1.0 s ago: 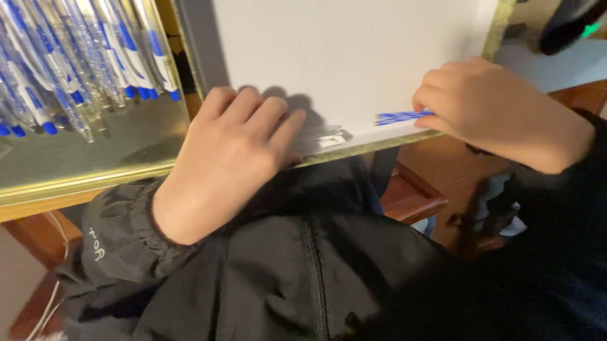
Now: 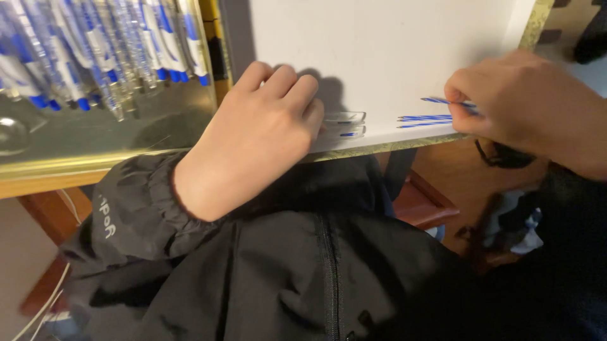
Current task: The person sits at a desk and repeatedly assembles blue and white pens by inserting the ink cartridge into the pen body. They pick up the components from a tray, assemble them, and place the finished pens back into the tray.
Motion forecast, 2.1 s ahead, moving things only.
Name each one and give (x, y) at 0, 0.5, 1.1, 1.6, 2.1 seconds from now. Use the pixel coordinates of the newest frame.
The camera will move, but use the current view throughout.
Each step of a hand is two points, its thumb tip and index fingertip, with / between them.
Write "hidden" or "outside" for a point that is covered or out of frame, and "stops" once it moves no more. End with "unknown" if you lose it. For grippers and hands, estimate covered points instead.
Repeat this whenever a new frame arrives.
thin blue ink cartridge: (457, 103) (457, 90) (492, 60) (568, 123) (452, 211)
blue and white pen body: hidden hidden hidden outside (242, 153)
right hand: (463, 107)/(468, 107) (463, 92)/(455, 86) (474, 79)/(485, 78) (534, 126)/(534, 126) (401, 198)/(386, 186)

